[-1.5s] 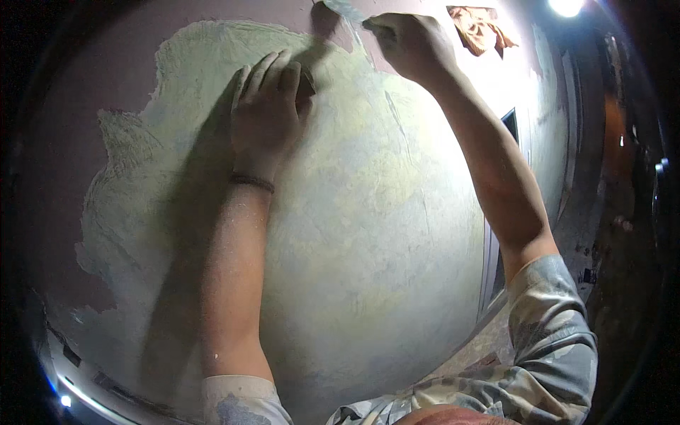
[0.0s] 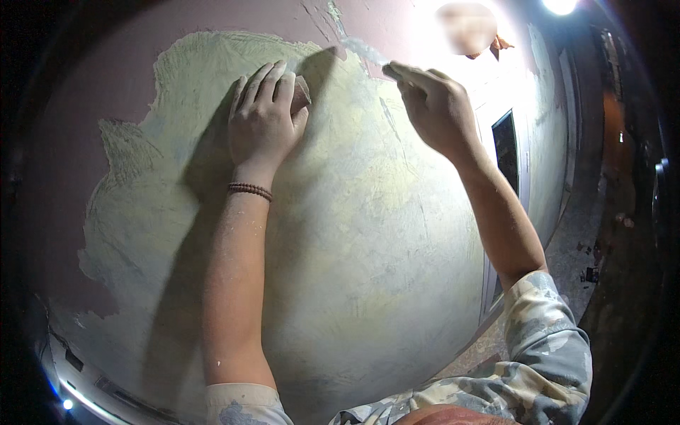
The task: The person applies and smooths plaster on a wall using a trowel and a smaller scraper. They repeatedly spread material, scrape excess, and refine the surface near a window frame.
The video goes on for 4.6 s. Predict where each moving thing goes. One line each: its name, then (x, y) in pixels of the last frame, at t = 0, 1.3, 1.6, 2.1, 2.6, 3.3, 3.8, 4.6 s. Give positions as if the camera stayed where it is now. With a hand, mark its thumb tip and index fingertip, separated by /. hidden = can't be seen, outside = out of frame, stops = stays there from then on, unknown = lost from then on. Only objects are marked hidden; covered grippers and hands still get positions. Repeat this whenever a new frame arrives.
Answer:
metal putty knife: (380, 64) (365, 63) (351, 16) (355, 40) (348, 18) (413, 203) (459, 315) (397, 134)
folded reddish sandpaper: (300, 93) (296, 94) (296, 92) (298, 94) (298, 94) (293, 94) (294, 62) (267, 91)
left hand: (298, 102)/(291, 73) (296, 98)/(289, 70) (296, 100)/(287, 72) (298, 99)/(290, 70) (297, 100)/(288, 72) (294, 98)/(285, 61) (304, 64)/(288, 33) (270, 98)/(261, 67)
right hand: (403, 85)/(390, 71) (377, 69)/(368, 63) (367, 36)/(358, 28) (371, 46)/(361, 38) (372, 41)/(360, 30) (424, 222)/(417, 204) (467, 330)/(466, 318) (413, 166)/(404, 140)

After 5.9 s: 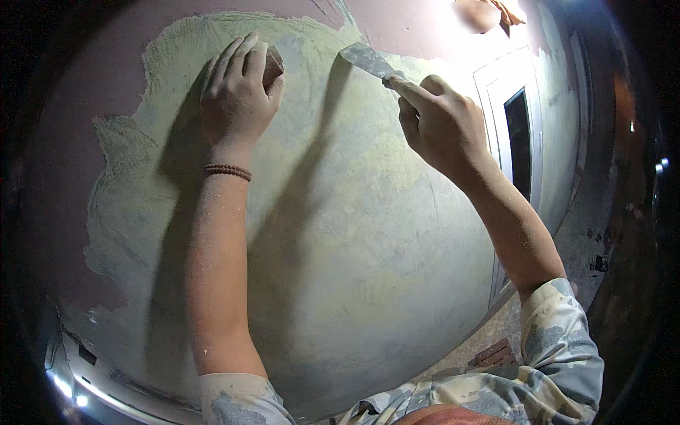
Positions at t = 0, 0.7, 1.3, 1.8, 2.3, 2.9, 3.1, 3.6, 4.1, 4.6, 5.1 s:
metal putty knife: (386, 75) (380, 75) (356, 39) (361, 55) (361, 60) (366, 72) (355, 42) (360, 61) (364, 69) (352, 29) (352, 40)
folded reddish sandpaper: (272, 66) (275, 68) (276, 66) (276, 67) (278, 67) (280, 71) stops
left hand: (275, 72)/(263, 44) (277, 73)/(267, 45) (277, 71)/(268, 44) (278, 72)/(266, 45) (279, 71)/(268, 46) (284, 75)/(274, 51) stops
right hand: (406, 92)/(389, 75) (398, 89)/(385, 75) (384, 67)/(374, 52) (378, 68)/(368, 55) (384, 80)/(374, 67) (388, 77)/(373, 65) (386, 70)/(371, 59) (381, 68)/(368, 58) (385, 75)/(368, 62) (374, 55)/(365, 44) (374, 65)/(361, 54)

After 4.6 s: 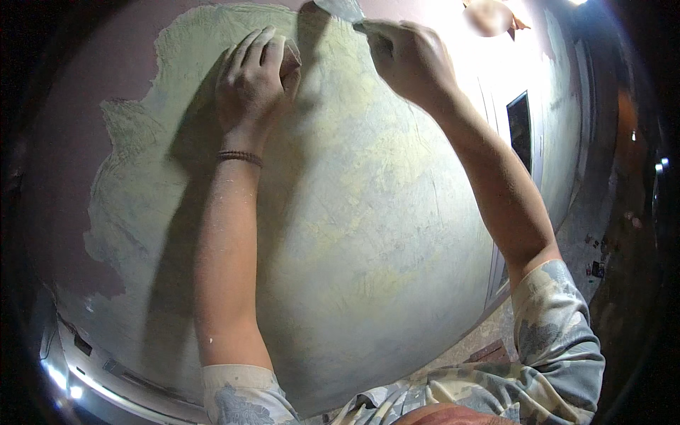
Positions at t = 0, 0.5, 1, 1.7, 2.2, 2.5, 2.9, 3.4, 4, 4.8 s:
metal putty knife: (356, 19) (355, 29) (354, 59) (380, 87) (384, 39) (402, 60) (405, 52) (390, 22) (409, 56) (391, 41)
right hand: (377, 44)/(368, 34) (377, 54)/(364, 43) (374, 72)/(363, 59) (393, 90)/(383, 76) (403, 62)/(395, 49) (416, 70)/(400, 58) (420, 63)/(405, 49) (417, 52)/(401, 35) (421, 69)/(405, 52) (409, 61)/(395, 43)

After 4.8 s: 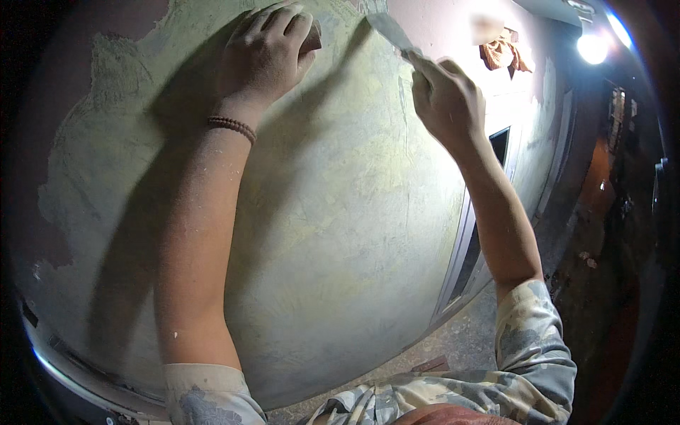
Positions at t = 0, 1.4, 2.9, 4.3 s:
metal putty knife: (405, 48) (397, 228) (381, 327) (376, 339)
folded reddish sandpaper: (310, 38) (304, 40) (329, 398) (352, 365)
left hand: (306, 44)/(305, 14) (301, 45)/(302, 6) (323, 388)/(323, 392) (346, 358)/(346, 355)
right hand: (417, 71)/(408, 52) (406, 252)/(402, 232) (393, 333)/(391, 325) (383, 344)/(384, 341)

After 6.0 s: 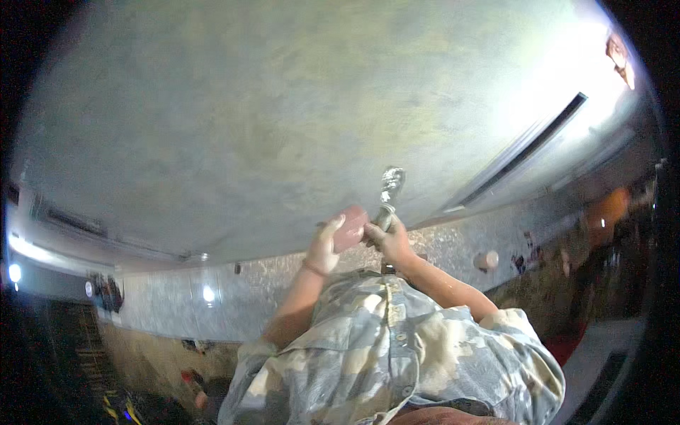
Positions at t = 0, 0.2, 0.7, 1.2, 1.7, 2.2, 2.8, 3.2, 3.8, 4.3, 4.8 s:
metal putty knife: (388, 202) (385, 202) (483, 100) outside outside outside outside outside hidden (505, 17) (417, 167)
folded reddish sandpaper: (348, 228) (332, 203) outside hidden hidden hidden outside outside outside outside (400, 179)
left hand: (350, 223)/(358, 217) (335, 206)/(336, 188) outside unknown
right hand: (367, 222)/(372, 222) (372, 223)/(381, 208) (482, 139)/(491, 112) outside (546, 13)/(550, 3) (554, 2)/outside outside outside unknown

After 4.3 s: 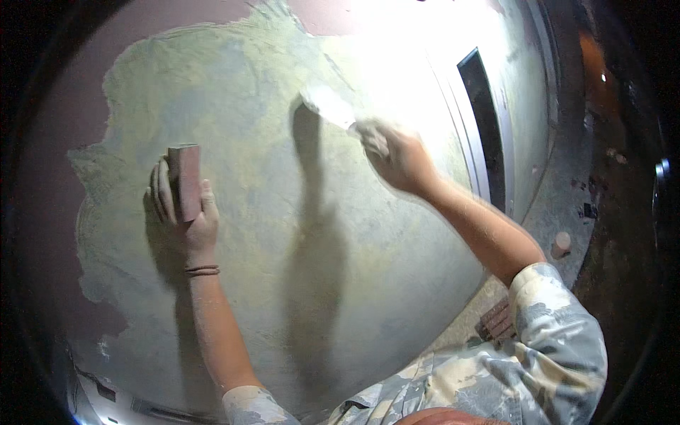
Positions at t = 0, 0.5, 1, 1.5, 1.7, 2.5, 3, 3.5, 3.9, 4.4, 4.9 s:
metal putty knife: (350, 124) (412, 287) (414, 301) (400, 309) (367, 271) (466, 333) (439, 315) (348, 202) (333, 145) (324, 156) (328, 156)
folded reddish sandpaper: (185, 182) (401, 310) (411, 329) (416, 331) (452, 267) (476, 347) (459, 328) (424, 156) (389, 145) (375, 139) (396, 106)
left hand: (200, 180)/(171, 159) (403, 314)/(407, 304) (406, 320)/(427, 312) (434, 314)/(437, 308) (373, 272)/(378, 267) (471, 336)/(471, 337) (453, 318)/(450, 314) (356, 209)/(348, 211) (334, 146)/(322, 149) (324, 157)/(316, 168) (329, 156)/(320, 164)
right hand: (364, 136)/(352, 123) (416, 305)/(412, 302) (419, 319)/(411, 316) (434, 317)/(418, 312) (463, 265)/(451, 261) (477, 340)/(478, 334) (456, 323)/(450, 318) (415, 168)/(418, 147) (376, 155)/(378, 131) (365, 153)/(360, 133) (384, 134)/(384, 113)

